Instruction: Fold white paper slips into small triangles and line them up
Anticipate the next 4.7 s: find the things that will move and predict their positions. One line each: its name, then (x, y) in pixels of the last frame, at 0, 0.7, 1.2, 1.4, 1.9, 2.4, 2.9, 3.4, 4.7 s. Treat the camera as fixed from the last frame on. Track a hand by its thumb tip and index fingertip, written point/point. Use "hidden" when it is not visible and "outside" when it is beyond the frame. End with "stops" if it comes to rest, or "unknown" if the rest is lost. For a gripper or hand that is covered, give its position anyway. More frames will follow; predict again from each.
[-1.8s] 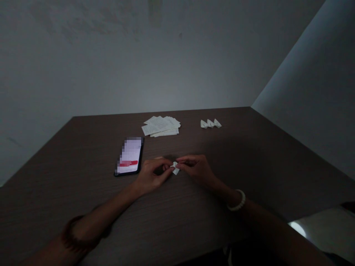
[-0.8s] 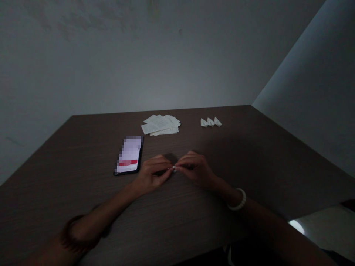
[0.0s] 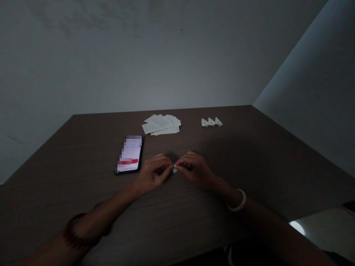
folded white paper slip: (175, 169) (174, 163) (177, 165) (177, 164) (177, 165) (177, 167) (176, 167) (175, 167) (174, 162)
left hand: (173, 167)/(175, 169) (176, 167)/(173, 172) (174, 168)/(173, 171) (173, 166)/(175, 160) (174, 167)/(173, 170) (177, 167)/(177, 169) (175, 166)/(176, 168) stops
right hand: (176, 168)/(176, 168) (178, 163)/(177, 163) (181, 161)/(180, 161) (182, 161)/(180, 159) (180, 163)/(179, 161) (179, 164)/(179, 166) (178, 165)/(178, 167) (177, 165)/(177, 166) (178, 162)/(180, 164)

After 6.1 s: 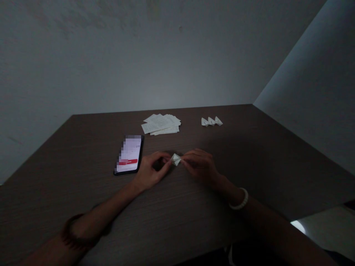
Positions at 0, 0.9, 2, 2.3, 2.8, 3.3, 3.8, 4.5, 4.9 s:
folded white paper slip: (176, 160) (175, 160) (177, 164) (177, 166) stops
left hand: (171, 162)/(172, 159) (168, 163)/(171, 159) (173, 167)/(177, 163) (171, 167)/(177, 165) (172, 170)/(177, 168) (174, 171)/(178, 169) (173, 169)/(175, 168) stops
right hand: (184, 161)/(180, 161) (184, 160)/(179, 156) (184, 164)/(179, 162) (182, 165)/(180, 164) (182, 168)/(179, 168) (180, 168)/(179, 165) (178, 167)/(179, 168) (179, 169)/(177, 168) (178, 168)/(177, 170)

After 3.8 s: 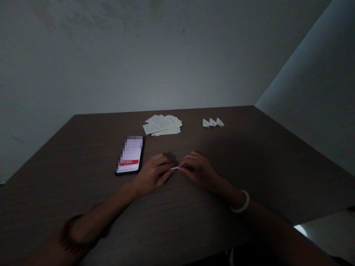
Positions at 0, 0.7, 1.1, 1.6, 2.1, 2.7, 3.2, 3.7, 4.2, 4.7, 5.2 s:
right hand: (180, 169)/(180, 169) (180, 170)/(178, 170) (180, 170)/(178, 171) (181, 168)/(181, 170) (183, 163)/(184, 164) (183, 164)/(183, 165) (185, 166)/(183, 165) (188, 170)/(185, 168) (188, 169)/(190, 171) (186, 163)/(188, 163) (188, 169)/(182, 168)

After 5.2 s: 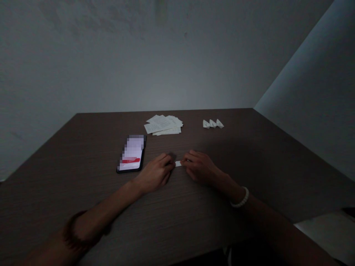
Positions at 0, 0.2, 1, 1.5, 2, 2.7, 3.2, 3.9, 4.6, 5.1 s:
left hand: (171, 170)/(176, 168) (171, 171)/(174, 172) (170, 172)/(178, 164) (172, 174)/(181, 167) (168, 173)/(179, 170) (176, 168)/(178, 166) (172, 163)/(174, 164) (170, 162)/(173, 163) (172, 165)/(175, 162) (171, 163)/(175, 159)
right hand: (188, 167)/(182, 166) (188, 167)/(183, 166) (190, 168)/(182, 167) (190, 168)/(181, 166) (195, 167)/(187, 166) (189, 166)/(187, 165) (185, 165)/(182, 162) (184, 162)/(182, 161) (184, 164)/(181, 162) (188, 159)/(186, 159)

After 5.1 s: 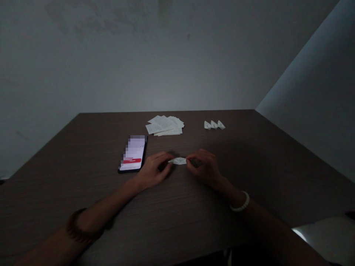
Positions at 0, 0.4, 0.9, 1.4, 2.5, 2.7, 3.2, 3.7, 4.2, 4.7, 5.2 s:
left hand: (172, 164)/(176, 160) (171, 162)/(175, 160) (172, 162)/(176, 160) (172, 165)/(176, 160) (171, 164)/(167, 170) (172, 165)/(168, 171) (171, 163)/(167, 169) (172, 165)/(167, 172) (175, 168)/(166, 173) (175, 167)/(175, 166) (177, 162)/(178, 165)
right hand: (189, 160)/(187, 160) (188, 162)/(186, 163) (186, 163)/(184, 165) (187, 163)/(185, 165) (186, 164)/(182, 161) (186, 163)/(182, 162) (185, 161)/(187, 165) (185, 163)/(188, 168) (186, 161)/(190, 167) (182, 164)/(184, 167) (182, 162)/(183, 165)

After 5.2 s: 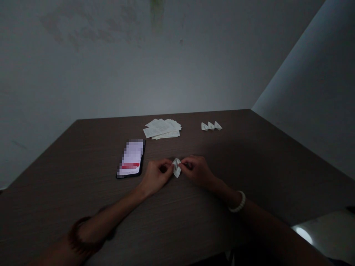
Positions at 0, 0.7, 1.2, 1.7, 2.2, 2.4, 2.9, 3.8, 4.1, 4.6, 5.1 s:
folded white paper slip: (177, 168) (177, 169) (177, 168) (178, 169) (178, 170) (178, 172) (175, 165) (174, 163) (173, 163) (189, 136) (195, 125)
left hand: (175, 165)/(176, 168) (174, 165)/(174, 172) (173, 166)/(172, 174) (175, 166)/(175, 166) (174, 164)/(175, 165) (173, 165)/(175, 165) (169, 162)/(171, 165) (167, 159)/(168, 161) (168, 159)/(167, 162) (165, 159)/(167, 159) (164, 159)/(168, 161)
right hand: (180, 165)/(181, 168) (180, 166)/(181, 169) (180, 166)/(178, 167) (180, 166)/(179, 168) (180, 166)/(181, 169) (180, 167)/(181, 169) (182, 173)/(179, 171) (186, 168)/(180, 169) (184, 169)/(179, 170) (194, 141)/(194, 142) (199, 131)/(200, 132)

